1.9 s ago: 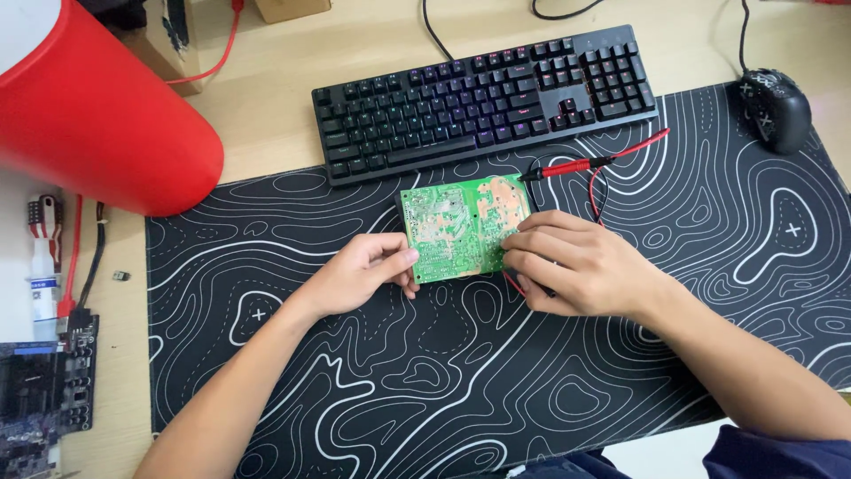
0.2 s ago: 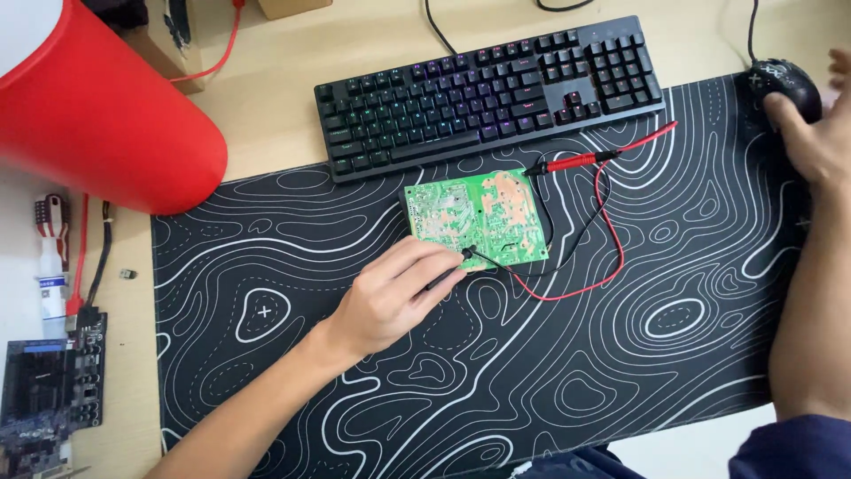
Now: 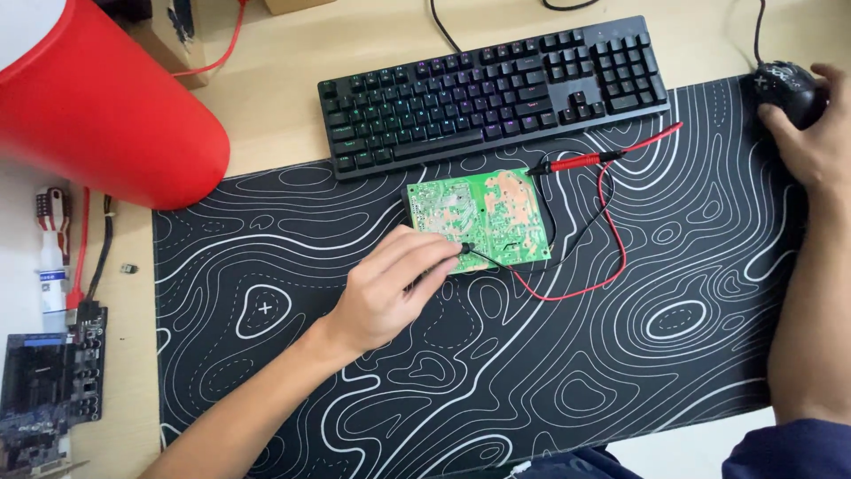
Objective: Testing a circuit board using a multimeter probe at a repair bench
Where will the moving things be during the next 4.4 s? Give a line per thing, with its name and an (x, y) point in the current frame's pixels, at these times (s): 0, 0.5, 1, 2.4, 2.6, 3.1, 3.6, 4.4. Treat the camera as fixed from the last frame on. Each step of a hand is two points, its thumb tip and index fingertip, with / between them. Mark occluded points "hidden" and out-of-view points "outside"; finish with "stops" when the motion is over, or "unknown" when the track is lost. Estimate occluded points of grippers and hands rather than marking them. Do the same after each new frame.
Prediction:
left hand: (457, 266)/(458, 252) (437, 253)/(448, 239) (426, 251)/(446, 241) stops

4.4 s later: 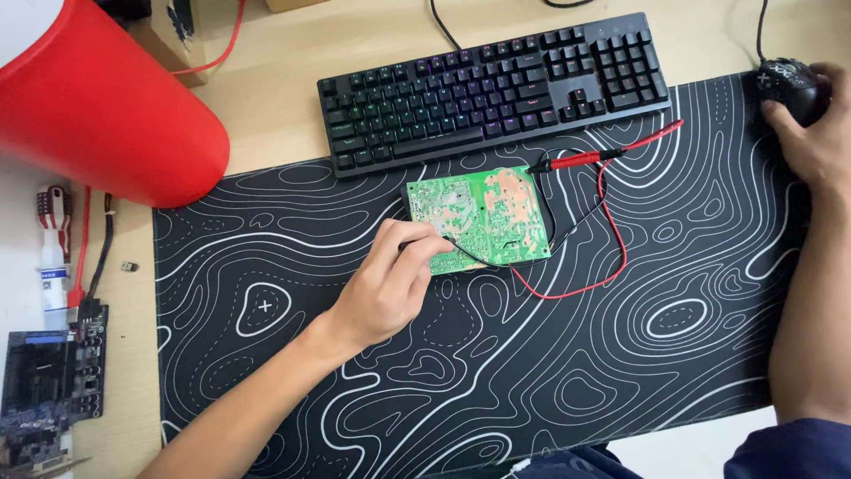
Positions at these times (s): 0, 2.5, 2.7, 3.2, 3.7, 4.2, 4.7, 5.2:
black multimeter probe: (447, 241) hidden (499, 246) (537, 266) (532, 244) (524, 246) (518, 253) (514, 252)
left hand: (419, 252)/(444, 245) (473, 258)/(490, 245) (503, 255)/(508, 248) (528, 273)/(539, 254) (452, 274)/(422, 157) (452, 279)/(427, 160) (453, 274)/(432, 163) (452, 271)/(430, 164)
right hand: (767, 105)/(810, 67) (775, 120)/(776, 116) (540, 277)/(540, 233) (516, 274)/(515, 263) (516, 245)/(504, 233) (503, 248)/(493, 235) (498, 253)/(483, 240) (498, 252)/(481, 236)

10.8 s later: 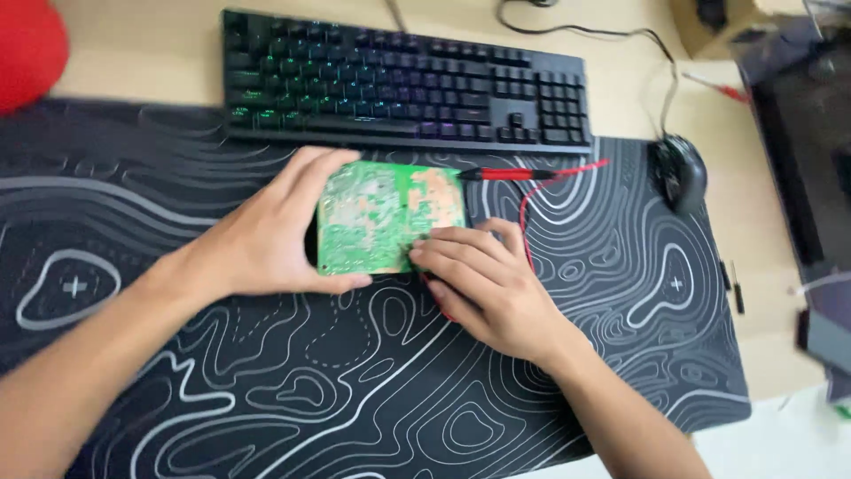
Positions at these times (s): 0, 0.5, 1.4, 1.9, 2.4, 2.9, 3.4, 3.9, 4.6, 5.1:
black multimeter probe: (432, 273) (423, 272) (430, 263) (435, 269) (440, 275) (444, 278) (445, 278) (457, 278) (444, 265) (436, 262)

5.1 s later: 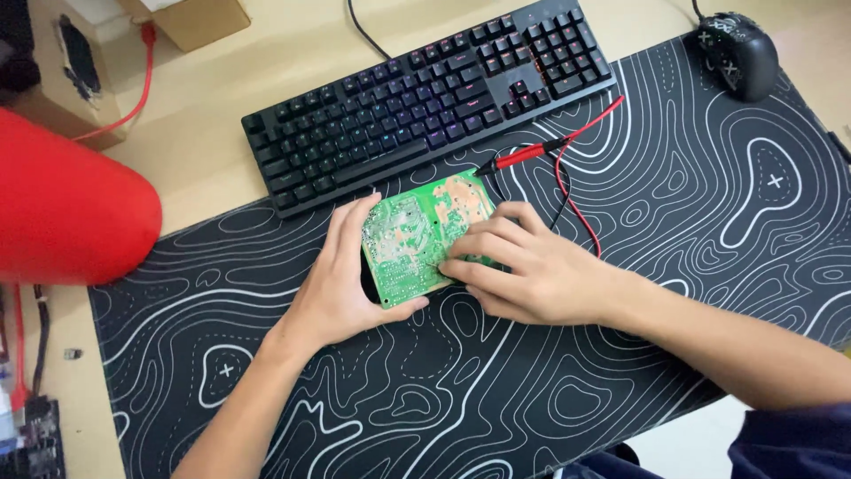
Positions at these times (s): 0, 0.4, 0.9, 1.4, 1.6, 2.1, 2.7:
green circuit board: (432, 237) (426, 245) (427, 247) (428, 247) (428, 246) (428, 247) (421, 251)
black multimeter probe: (472, 266) (464, 269) (453, 273) (457, 281) (458, 282) (460, 272) (464, 280)
right hand: (464, 287)/(445, 269) (429, 277)/(425, 269) (430, 295)/(419, 279) (429, 296)/(426, 288) (430, 297)/(428, 288) (434, 280)/(435, 283) (433, 286)/(432, 289)

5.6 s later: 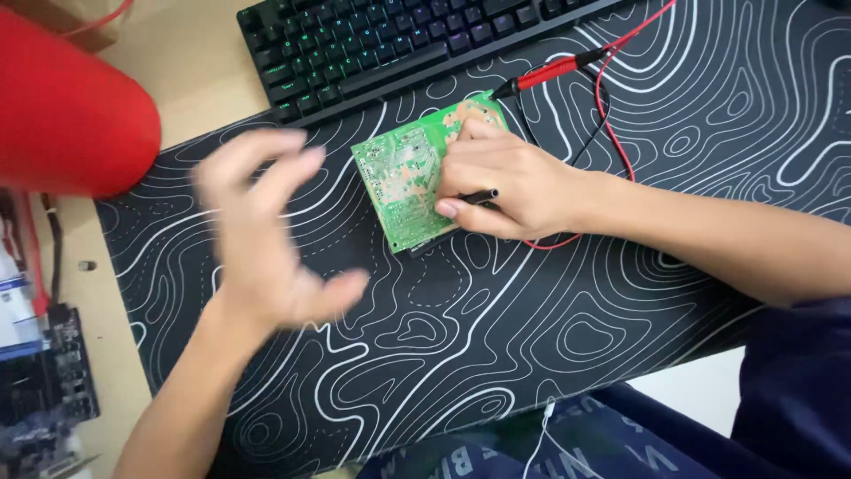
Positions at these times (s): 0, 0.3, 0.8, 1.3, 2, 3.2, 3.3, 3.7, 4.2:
black multimeter probe: (473, 198) (479, 195) (477, 195) (478, 193) (473, 216) (489, 197) (489, 197) (471, 223) (471, 221)
left hand: (303, 266)/(265, 181) (417, 266)/(359, 121) (421, 265)/(366, 135) stops
right hand: (442, 206)/(456, 210) (444, 203)/(452, 210) (443, 206)/(446, 207) (446, 201)/(463, 202) (436, 221)/(446, 222) (454, 201)/(480, 212) (453, 202)/(474, 213) (441, 231)/(435, 233) (442, 233)/(432, 232)

